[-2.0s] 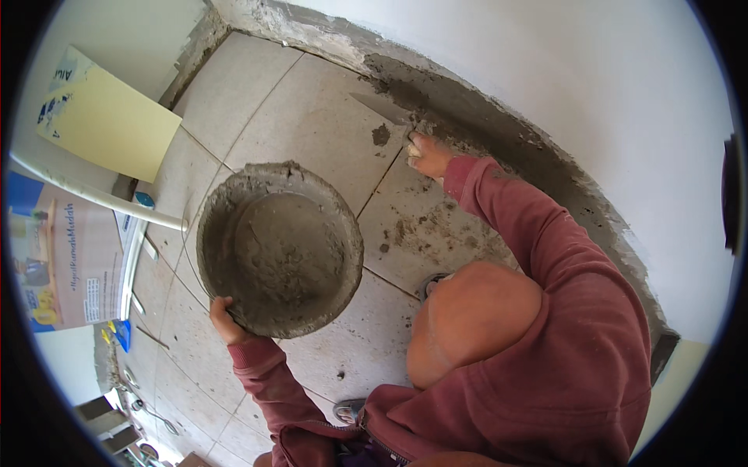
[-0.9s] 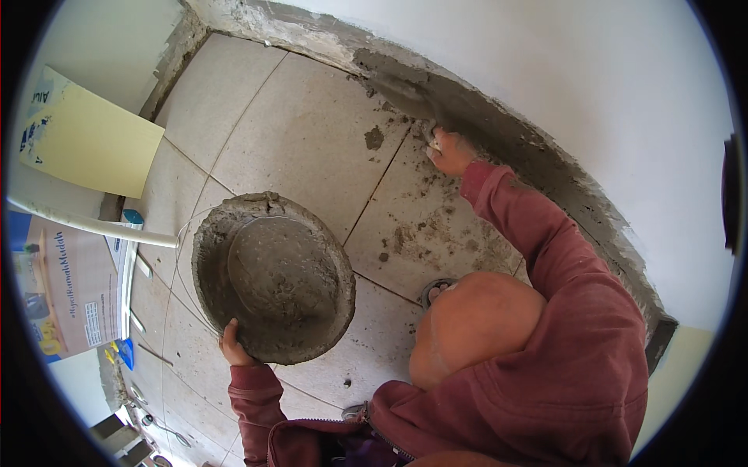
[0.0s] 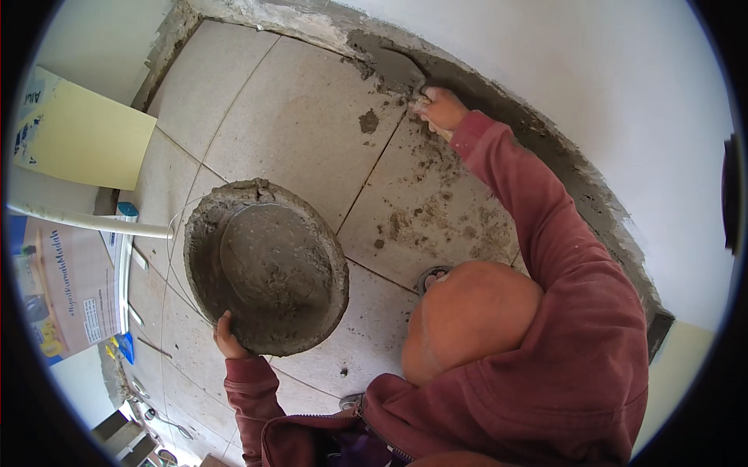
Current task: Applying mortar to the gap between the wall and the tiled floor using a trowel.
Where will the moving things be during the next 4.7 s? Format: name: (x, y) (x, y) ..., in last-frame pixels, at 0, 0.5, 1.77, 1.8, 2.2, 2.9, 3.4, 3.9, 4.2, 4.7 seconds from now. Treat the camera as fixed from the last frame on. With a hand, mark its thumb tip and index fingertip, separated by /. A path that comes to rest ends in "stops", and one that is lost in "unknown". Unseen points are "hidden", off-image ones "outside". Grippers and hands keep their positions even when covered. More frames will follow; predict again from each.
mortar-caked bucket: (267, 267) (267, 265) (268, 263) (267, 263) (266, 264) (263, 262) (259, 262) (257, 261) stops
pointed trowel with wooden handle: (403, 76) (371, 104) (425, 104) (427, 102) (457, 94) (448, 94) (482, 121) (443, 104) (472, 100) (521, 153)
right hand: (415, 107)/(420, 109) (392, 137)/(398, 126) (435, 135)/(442, 127) (439, 135)/(448, 127) (466, 138)/(474, 127) (460, 135)/(468, 124) (498, 161)/(502, 154) (455, 131)/(463, 125) (482, 141)/(489, 132) (529, 184)/(533, 177)

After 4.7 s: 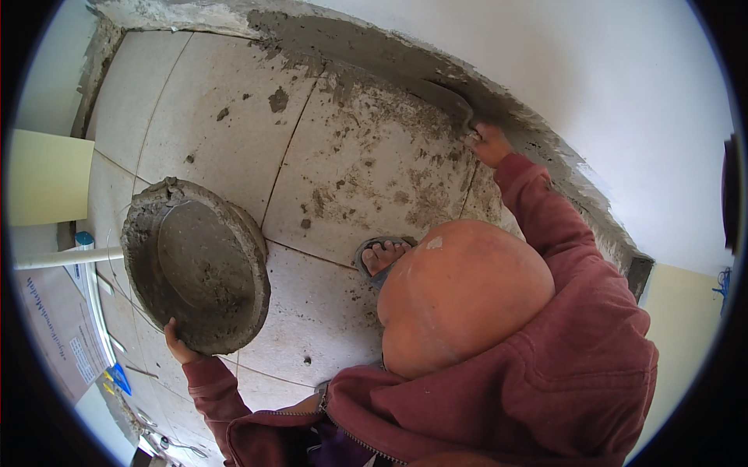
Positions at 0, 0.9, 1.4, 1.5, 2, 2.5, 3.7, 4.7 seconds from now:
mortar-caked bucket: (195, 266) (208, 243) (210, 247) (212, 246) (204, 235) (206, 226) stops
pointed trowel with wooden handle: (451, 106) (343, 128) (267, 220) (278, 221) (386, 178) (432, 152) (470, 106) (467, 132)
left hand: (168, 319)/(176, 306) (179, 314)/(163, 287) (202, 296)/(171, 270) (204, 298)/(172, 270) (165, 308)/(151, 284) (152, 286)/(140, 261) (145, 286)/(147, 272) (144, 282)/(144, 269)
right hand: (464, 138)/(469, 130) (398, 167)/(402, 150) (301, 201)/(315, 182) (316, 203)/(336, 190) (430, 176)/(430, 182) (454, 195)/(453, 195) (476, 145)/(481, 134) (476, 160)/(483, 150)

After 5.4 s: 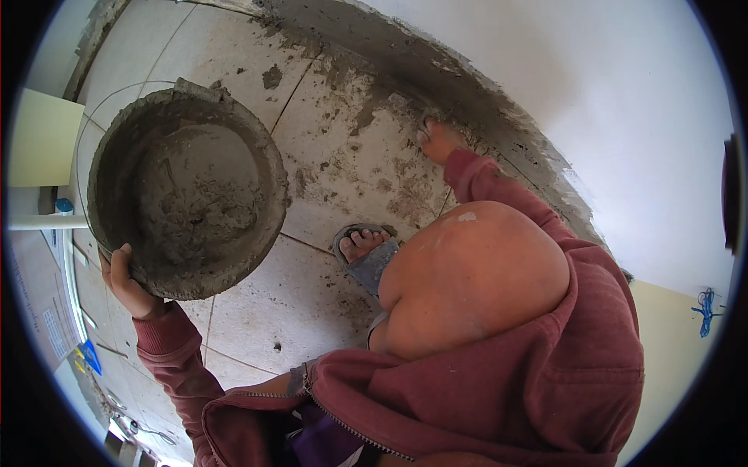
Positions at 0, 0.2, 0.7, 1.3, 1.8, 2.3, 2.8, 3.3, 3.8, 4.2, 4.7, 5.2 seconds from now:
pointed trowel with wooden handle: (410, 107) (395, 80) (471, 141) (457, 117) (437, 109) (453, 87) (390, 90) (349, 55) (328, 31) (338, 56) (329, 44) (286, 74)
left hand: (120, 245)/(124, 236) (123, 251)/(118, 228) (118, 240)/(123, 232) (122, 243)/(117, 219) (126, 247)/(120, 220) (124, 248)/(118, 222) (132, 250)/(120, 218) (136, 258)/(123, 226) (138, 260)/(125, 228) (139, 259)/(124, 227) (138, 258)/(125, 228) (141, 263)/(127, 233)
right hand: (419, 134)/(426, 127) (408, 112)/(417, 106) (473, 168)/(480, 161) (469, 147)/(476, 141) (450, 143)/(455, 136) (461, 124)/(467, 128) (409, 125)/(418, 119) (368, 86)/(376, 78) (344, 65)/(355, 60) (344, 91)/(354, 86) (341, 78)/(354, 76) (315, 103)/(324, 93)

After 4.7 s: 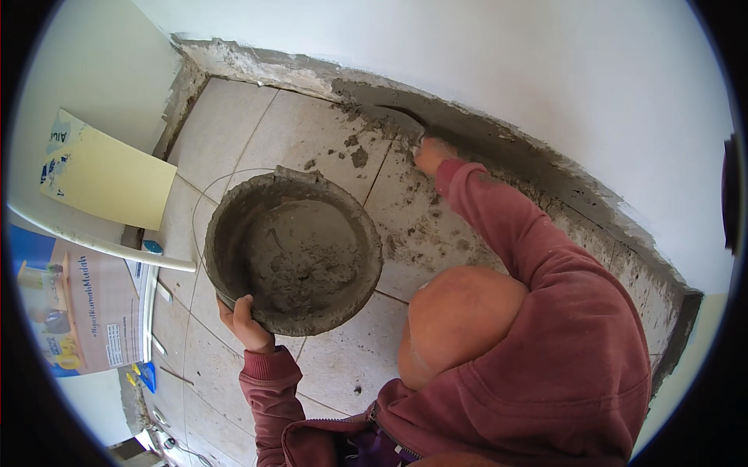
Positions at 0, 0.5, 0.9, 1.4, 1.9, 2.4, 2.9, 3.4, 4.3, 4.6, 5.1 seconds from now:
mortar-caked bucket: (293, 252) (292, 255) (291, 255) (294, 253) (292, 251) (298, 254) (303, 259) (302, 258) (274, 284) (278, 282) (278, 279)
pointed trowel with wooden handle: (402, 124) (369, 152) (402, 127) (402, 127) (440, 148) (340, 175) (348, 281) (350, 208) (279, 265) (277, 165) (436, 189)
left hand: (245, 299)/(234, 274) (247, 303)/(233, 279) (246, 304)/(233, 279) (250, 301)/(237, 276) (248, 299)/(233, 274) (273, 292)/(245, 259) (289, 298)/(252, 260) (286, 295)/(253, 257) (232, 332)/(237, 317) (226, 317)/(239, 304) (231, 315)/(240, 313)
right hand: (417, 153)/(428, 149) (397, 177)/(404, 167) (418, 152)/(429, 150) (418, 151)/(426, 146) (455, 179)/(463, 169) (395, 180)/(394, 167) (386, 272)/(388, 258) (395, 196)/(396, 189) (330, 261)/(334, 239) (312, 157)/(314, 164) (456, 205)/(462, 208)

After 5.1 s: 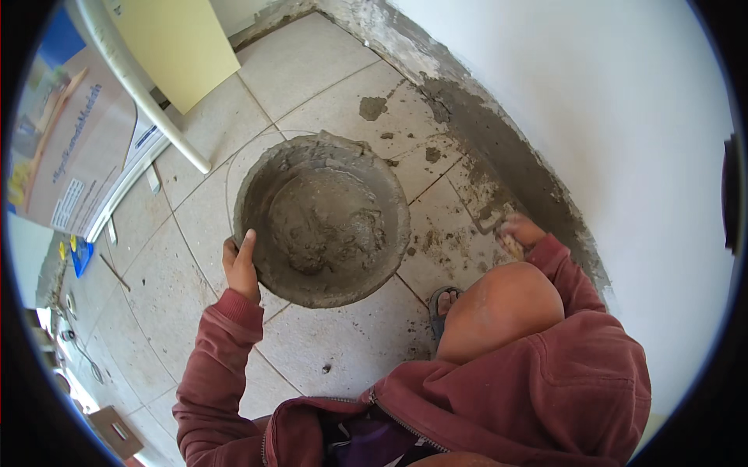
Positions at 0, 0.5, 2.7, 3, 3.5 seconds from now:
mortar-caked bucket: (321, 219) (309, 221) (238, 193) stops
pointed trowel with wooden handle: (489, 210) (497, 144) (440, 152) (451, 148) (457, 140)
left hand: (250, 232)/(253, 235) (243, 215)/(244, 218) (183, 134)/(193, 147) (181, 141)/(196, 154) (180, 141)/(196, 150)
right hand: (499, 230)/(501, 235) (539, 165)/(545, 170) (449, 191)/(452, 191) (457, 190)/(462, 179) (457, 164)/(463, 164)

